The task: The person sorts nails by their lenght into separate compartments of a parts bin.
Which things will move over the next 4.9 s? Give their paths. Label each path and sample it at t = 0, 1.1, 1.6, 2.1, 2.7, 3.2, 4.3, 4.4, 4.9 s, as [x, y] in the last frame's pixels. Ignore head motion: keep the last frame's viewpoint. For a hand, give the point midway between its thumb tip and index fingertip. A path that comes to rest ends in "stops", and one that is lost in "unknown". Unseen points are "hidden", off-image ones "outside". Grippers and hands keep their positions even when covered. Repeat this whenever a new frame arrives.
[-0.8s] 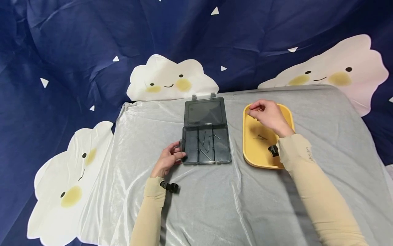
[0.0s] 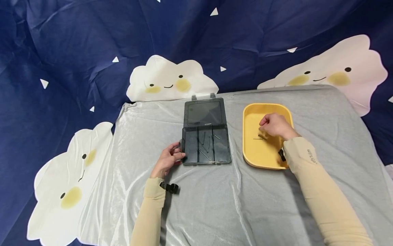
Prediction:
short brass nail: [262, 137] [261, 137] [261, 136] [261, 137] hidden hidden [261, 123] [259, 122] [247, 123]
short brass nail: [257, 139] [257, 139] [257, 139] [259, 140] [248, 146] stops
right hand: [264, 127] [265, 135] [268, 136] [265, 137] [265, 137] [265, 135] [264, 124] [263, 124] [252, 125]

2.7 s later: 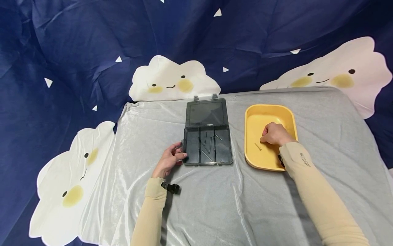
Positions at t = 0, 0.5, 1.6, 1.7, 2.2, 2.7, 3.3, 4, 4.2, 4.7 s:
short brass nail: hidden hidden [263, 124] [261, 123] [249, 125] [236, 129] [228, 132] [223, 134] [223, 142] [223, 142]
right hand: [267, 139] [267, 136] [266, 126] [265, 125] [254, 126] [241, 128] [233, 133] [229, 135] [231, 132] [243, 126]

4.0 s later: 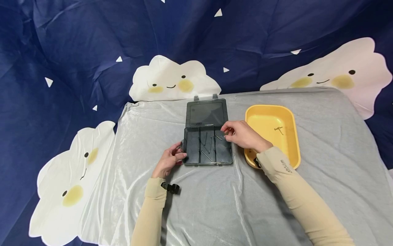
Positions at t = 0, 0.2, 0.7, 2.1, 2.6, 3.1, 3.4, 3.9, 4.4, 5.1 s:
right hand: [229, 135] [231, 132] [243, 126] [257, 148] [258, 150] [260, 146] [259, 146] [259, 147] [259, 147] [261, 141]

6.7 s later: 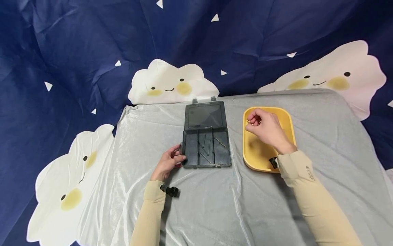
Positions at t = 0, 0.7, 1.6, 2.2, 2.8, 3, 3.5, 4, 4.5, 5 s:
short brass nail: [248, 122] [237, 120] [223, 140] [221, 148] stops
short brass nail: [277, 130] [277, 130] [277, 130] [277, 130] [277, 130] [277, 130] hidden hidden hidden [262, 134]
right hand: [255, 123] [240, 121] [228, 140] [230, 138] [244, 127] [253, 123] [272, 129] [276, 133] [275, 132] [271, 135]

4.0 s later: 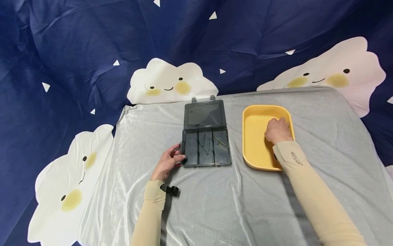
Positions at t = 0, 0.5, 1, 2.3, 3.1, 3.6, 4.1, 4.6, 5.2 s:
short brass nail: hidden hidden hidden hidden [263, 124] [259, 122] [253, 120] [244, 125] [231, 134]
right hand: [276, 131] [275, 130] [270, 133] [268, 133] [267, 126] [263, 123] [259, 122] [249, 125] [234, 136]

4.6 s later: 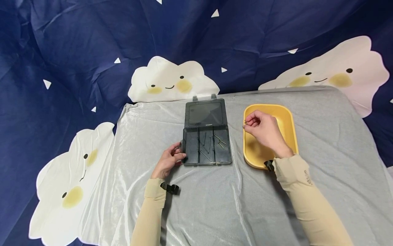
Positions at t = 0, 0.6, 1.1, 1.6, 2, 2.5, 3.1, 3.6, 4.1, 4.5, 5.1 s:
short brass nail: [245, 124] [232, 133] [226, 142] [224, 146] [219, 156] stops
right hand: [250, 125] [235, 135] [230, 140] [228, 145] [229, 143] [239, 133] [258, 121] [266, 127] [266, 132] [267, 133] [267, 135]

